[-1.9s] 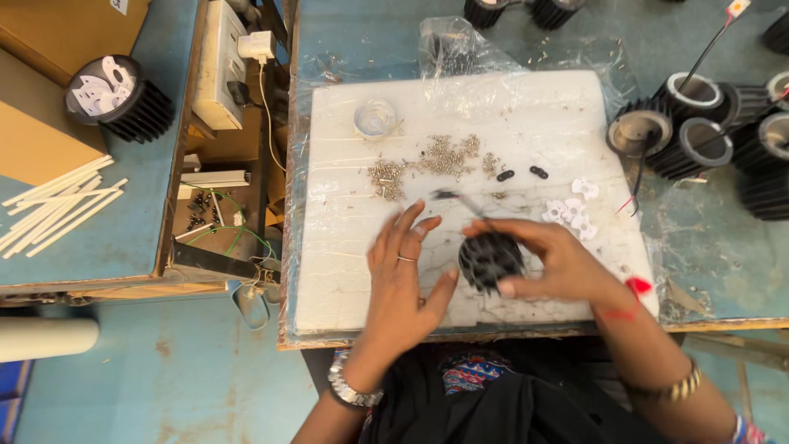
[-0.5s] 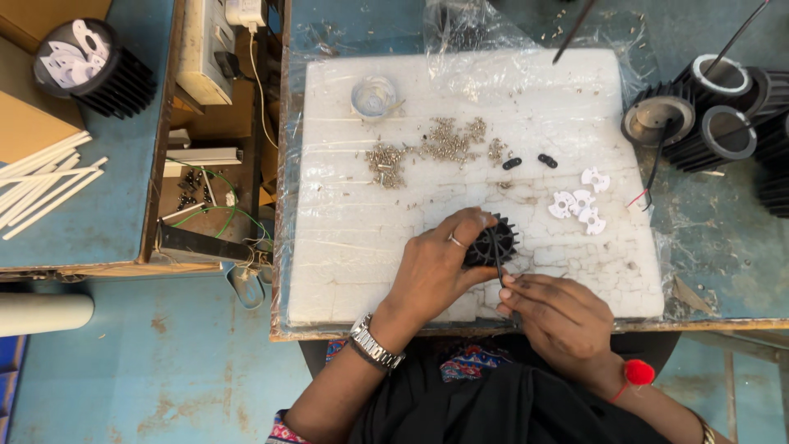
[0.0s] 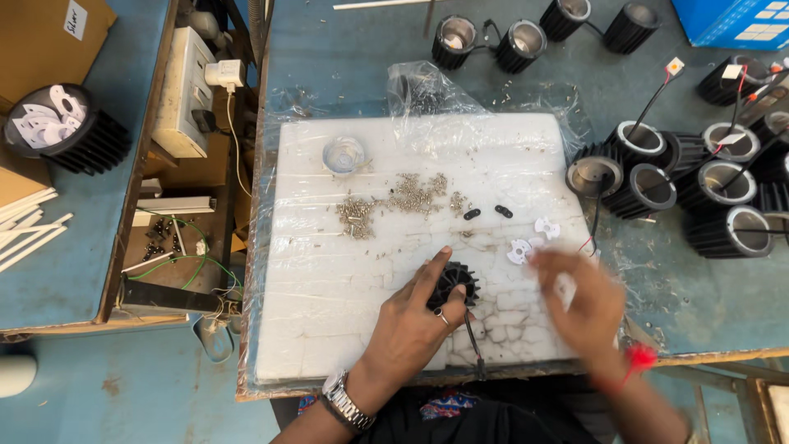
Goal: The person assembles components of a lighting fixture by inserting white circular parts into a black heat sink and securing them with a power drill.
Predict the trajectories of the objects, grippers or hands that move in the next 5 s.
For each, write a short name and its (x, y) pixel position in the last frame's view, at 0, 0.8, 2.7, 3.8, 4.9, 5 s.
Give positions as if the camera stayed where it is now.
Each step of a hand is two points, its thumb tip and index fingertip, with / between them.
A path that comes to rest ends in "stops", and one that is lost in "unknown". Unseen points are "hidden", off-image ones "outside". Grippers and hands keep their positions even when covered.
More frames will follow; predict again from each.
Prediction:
black finned heat sink with cable: (452, 286) (459, 280) (468, 275) (452, 291) (452, 280) (451, 283)
left hand: (463, 309)/(458, 293) (445, 313)/(461, 305) (469, 289)/(500, 283) (461, 319)/(460, 261) (457, 313)/(466, 282) (459, 314)/(467, 285)
right hand: (546, 275)/(539, 258) (494, 253)/(504, 220) (371, 387)/(350, 364) (506, 361)/(495, 305) (534, 279)/(529, 268) (532, 212)/(529, 198)

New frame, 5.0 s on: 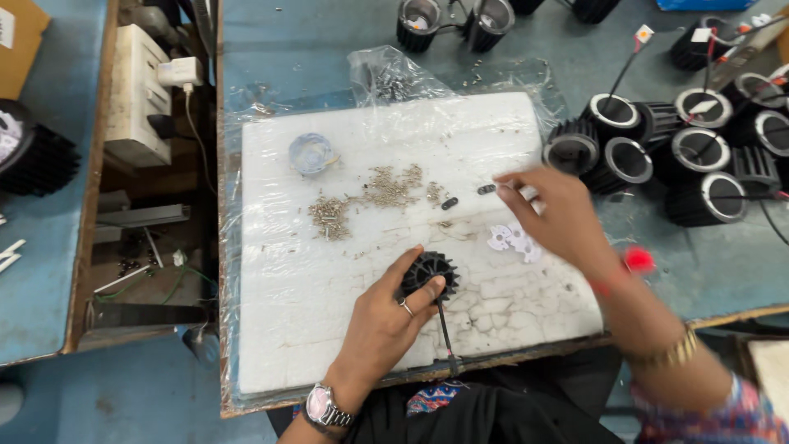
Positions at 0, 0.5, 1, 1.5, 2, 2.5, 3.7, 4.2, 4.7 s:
small black oval cable clamp: (486, 189) (469, 220) (433, 267) (438, 254) hidden hidden hidden hidden hidden
left hand: (438, 308)/(444, 278) (439, 294)/(432, 262) (440, 293)/(446, 287) (437, 275)/(430, 262) (435, 279)/(427, 280) (433, 276)/(426, 277) (431, 275)/(429, 267) (431, 270)/(427, 273) (436, 269)/(431, 274)
right hand: (507, 197)/(504, 183) (476, 225)/(471, 215) (444, 270)/(435, 265) (442, 271)/(449, 261) (461, 179)/(462, 171) (444, 185)/(445, 183) (454, 273)/(449, 260) (495, 99)/(514, 50) outside

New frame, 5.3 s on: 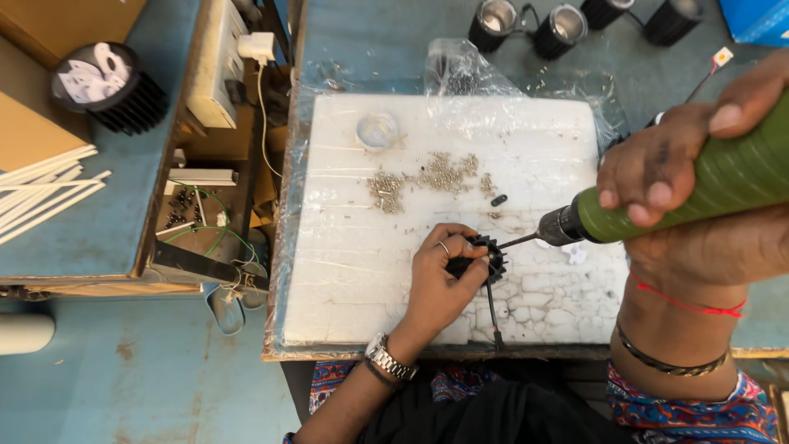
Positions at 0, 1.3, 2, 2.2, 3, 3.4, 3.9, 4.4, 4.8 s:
green power drill: (690, 185) (668, 172) (697, 121) (672, 68) (683, 150) (643, 234) (648, 228) (662, 149) (663, 149)
small silver screw: hidden hidden hidden hidden (468, 205) (485, 274) (486, 277) (488, 255) (485, 261)
left hand: (480, 262)/(476, 262) (483, 260)/(475, 262) (481, 260)/(478, 249) (453, 185)/(460, 176) (467, 215)/(445, 217) (498, 288)/(467, 274) (499, 289)/(476, 278) (500, 285)/(478, 252) (498, 284)/(477, 254)
right hand: outside/(706, 164) outside/(622, 166) outside/(686, 74) outside/(664, 53) (752, 127)/(690, 137) (678, 242)/(722, 247) (748, 176)/(712, 219) outside/(648, 145) outside/(646, 142)

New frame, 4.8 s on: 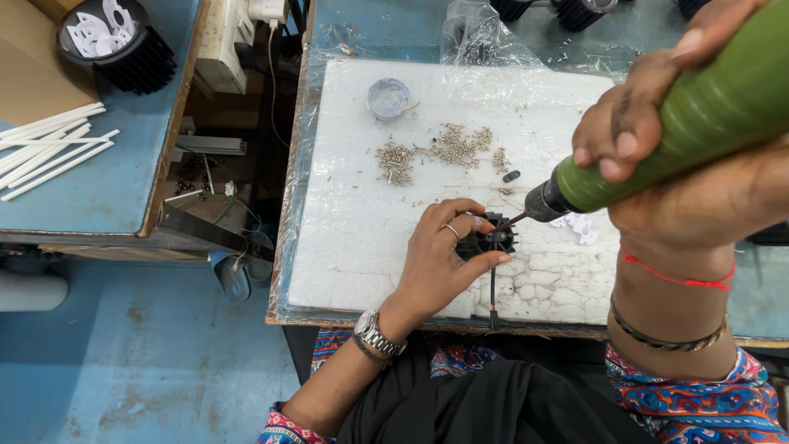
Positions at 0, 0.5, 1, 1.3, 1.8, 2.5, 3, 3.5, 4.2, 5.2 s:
black finned heat sink with cable: (487, 238) (484, 235) (483, 236) (482, 235) (479, 234) (480, 237) (486, 240) (501, 261) (557, 98) hidden
green power drill: (684, 123) (677, 113) (662, 125) (649, 139) (633, 143) (717, 139) (662, 57) (638, 41) hidden hidden
left hand: (505, 261)/(485, 231) (498, 258)/(482, 226) (487, 260)/(479, 227) (487, 259)/(479, 229) (485, 258)/(479, 232) (485, 259)/(478, 230) (495, 268)/(485, 209) (449, 233)/(499, 233) (505, 259)/(447, 161) (525, 297)/(519, 229)
right hand: outside/(668, 106) outside/(639, 104) outside/(634, 112) (783, 158)/(622, 123) (756, 191)/(611, 122) outside/(647, 106) (648, 80)/(699, 40) (619, 76)/(707, 10) (529, 136)/(563, 67) unknown

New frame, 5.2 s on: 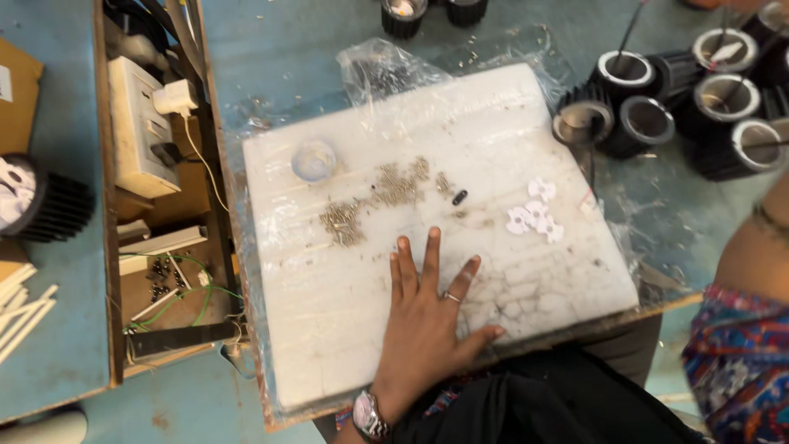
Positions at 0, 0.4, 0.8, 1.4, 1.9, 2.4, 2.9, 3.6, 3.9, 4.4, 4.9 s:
black finned heat sink with cable: (639, 126) (674, 124) (664, 259) (466, 311) (431, 296) (440, 296) (432, 295) (443, 299) (446, 297) (449, 300) (451, 300)
left hand: (500, 331)/(473, 261) (498, 340)/(475, 277) (549, 333)/(506, 265) (421, 280)/(419, 240) (373, 260)/(397, 252) (397, 275)/(404, 259) (411, 270)/(422, 262) (432, 282)/(432, 270) (430, 291)/(426, 270) (432, 285)/(437, 270) (438, 289)/(439, 271)

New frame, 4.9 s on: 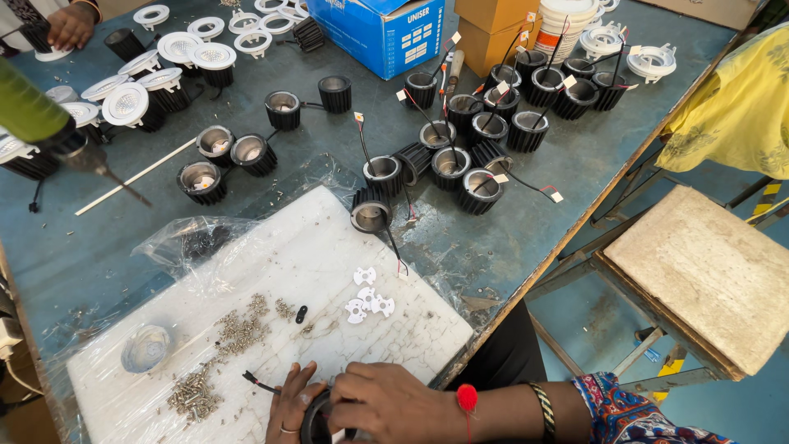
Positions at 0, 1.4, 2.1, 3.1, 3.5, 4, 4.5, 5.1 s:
black finned heat sink with cable: (323, 417) (327, 425) (317, 438) outside outside outside outside outside
white round plastic LED holder: (365, 275) (365, 275) (365, 275) (365, 275) (367, 278) (369, 281) (343, 331) (319, 403)
left hand: (326, 406)/(321, 387) (331, 438)/(321, 390) outside/(314, 401) outside outside outside/(300, 440) outside outside/(298, 443)
right hand: (344, 440)/(336, 428) outside/(347, 429) (344, 440)/(335, 442) (319, 441)/(298, 426) (334, 334)/(321, 311) (365, 301)/(364, 281) (341, 339)/(329, 321) (329, 402)/(333, 399)

